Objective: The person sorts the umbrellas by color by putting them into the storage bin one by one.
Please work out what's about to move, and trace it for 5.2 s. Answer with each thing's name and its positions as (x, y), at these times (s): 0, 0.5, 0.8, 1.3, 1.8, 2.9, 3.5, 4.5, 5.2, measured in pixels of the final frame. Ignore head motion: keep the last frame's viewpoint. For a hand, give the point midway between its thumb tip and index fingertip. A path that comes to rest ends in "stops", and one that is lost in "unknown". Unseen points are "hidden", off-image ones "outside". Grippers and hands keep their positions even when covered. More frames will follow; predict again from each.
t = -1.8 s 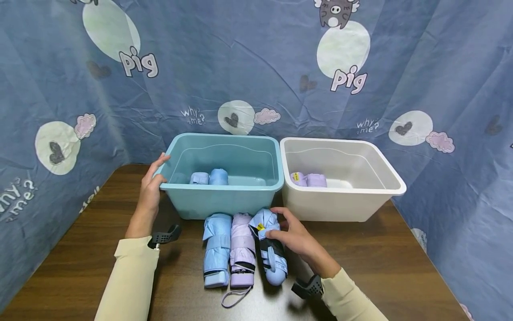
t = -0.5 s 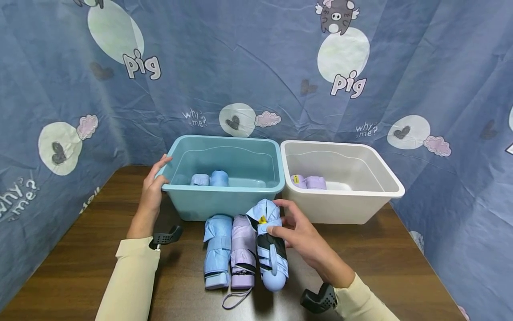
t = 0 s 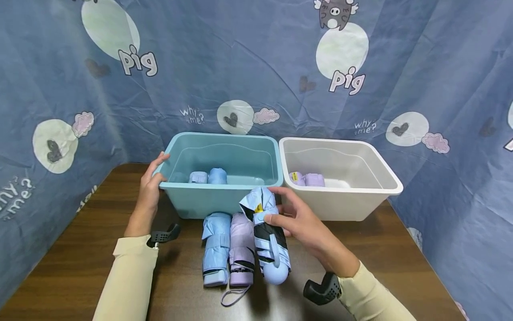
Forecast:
light blue and black folded umbrella with yellow tag: (269, 235) (263, 201) (260, 183) (252, 163) (244, 155) (243, 165) (249, 169) (235, 177) (235, 177)
right hand: (259, 202) (258, 173) (257, 157) (252, 140) (245, 135) (240, 150) (244, 158) (236, 158) (233, 151)

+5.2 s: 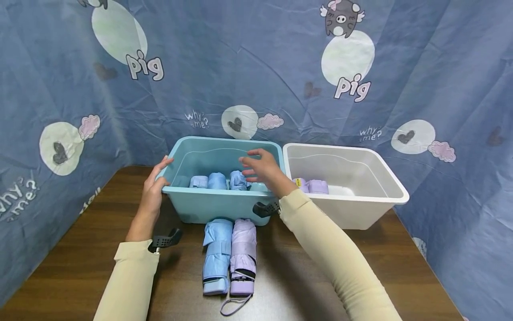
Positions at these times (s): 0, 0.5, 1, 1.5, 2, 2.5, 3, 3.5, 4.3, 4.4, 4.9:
right hand: (237, 156) (239, 158) (244, 172) (248, 199) (250, 213) (247, 227) (242, 232) (234, 231) (235, 231) (237, 231) (243, 231)

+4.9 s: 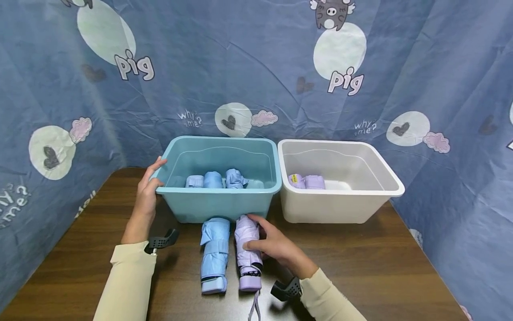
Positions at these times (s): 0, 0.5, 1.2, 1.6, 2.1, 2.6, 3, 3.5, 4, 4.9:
lavender folded umbrella with wrist strap: (248, 252) (259, 255) (284, 252) (299, 252) (321, 240) (335, 227) (344, 209) (354, 181) (355, 165) (348, 163)
right hand: (239, 230) (250, 229) (276, 225) (291, 223) (312, 212) (328, 199) (338, 182) (350, 158) (351, 146) (345, 149)

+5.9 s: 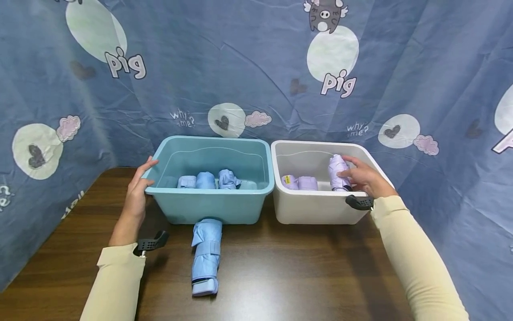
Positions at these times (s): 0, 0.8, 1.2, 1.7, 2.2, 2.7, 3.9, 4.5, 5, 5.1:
lavender folded umbrella with wrist strap: (339, 175) (331, 185) stops
right hand: (331, 166) (337, 166) (336, 166) (339, 160) (331, 158) (310, 162) (255, 201) (230, 222) (215, 232) (213, 232)

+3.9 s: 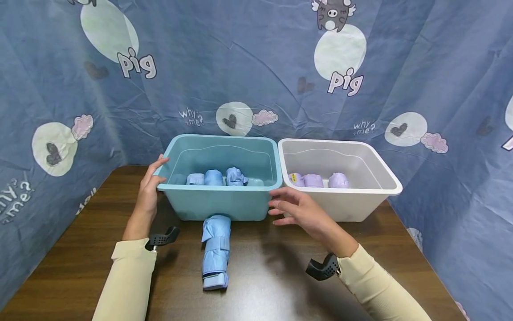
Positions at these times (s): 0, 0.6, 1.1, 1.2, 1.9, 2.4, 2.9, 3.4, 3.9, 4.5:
right hand: (264, 198) (239, 218) (224, 228) (222, 228) (213, 227) (213, 230) (218, 230) (218, 229) (215, 226) (211, 225)

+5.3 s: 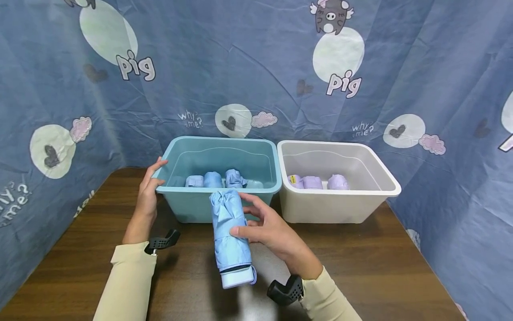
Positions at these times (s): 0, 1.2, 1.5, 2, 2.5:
plain light blue folded umbrella: (231, 237) (271, 178) (267, 168) (261, 158) (262, 155)
right hand: (228, 210) (267, 160) (264, 151) (257, 143) (259, 142)

